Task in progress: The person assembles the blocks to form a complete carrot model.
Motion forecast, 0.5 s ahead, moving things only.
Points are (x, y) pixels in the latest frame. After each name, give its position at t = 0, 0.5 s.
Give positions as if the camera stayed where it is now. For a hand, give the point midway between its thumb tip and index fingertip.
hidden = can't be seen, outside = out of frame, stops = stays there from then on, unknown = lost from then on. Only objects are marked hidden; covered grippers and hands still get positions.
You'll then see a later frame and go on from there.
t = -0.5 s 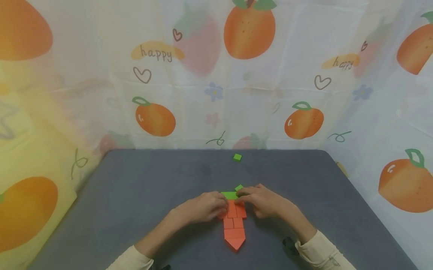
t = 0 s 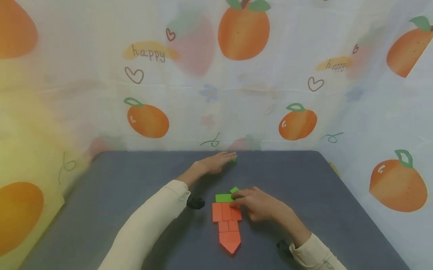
small green cube block: (233, 159) (219, 167)
left hand: (225, 161) (215, 168)

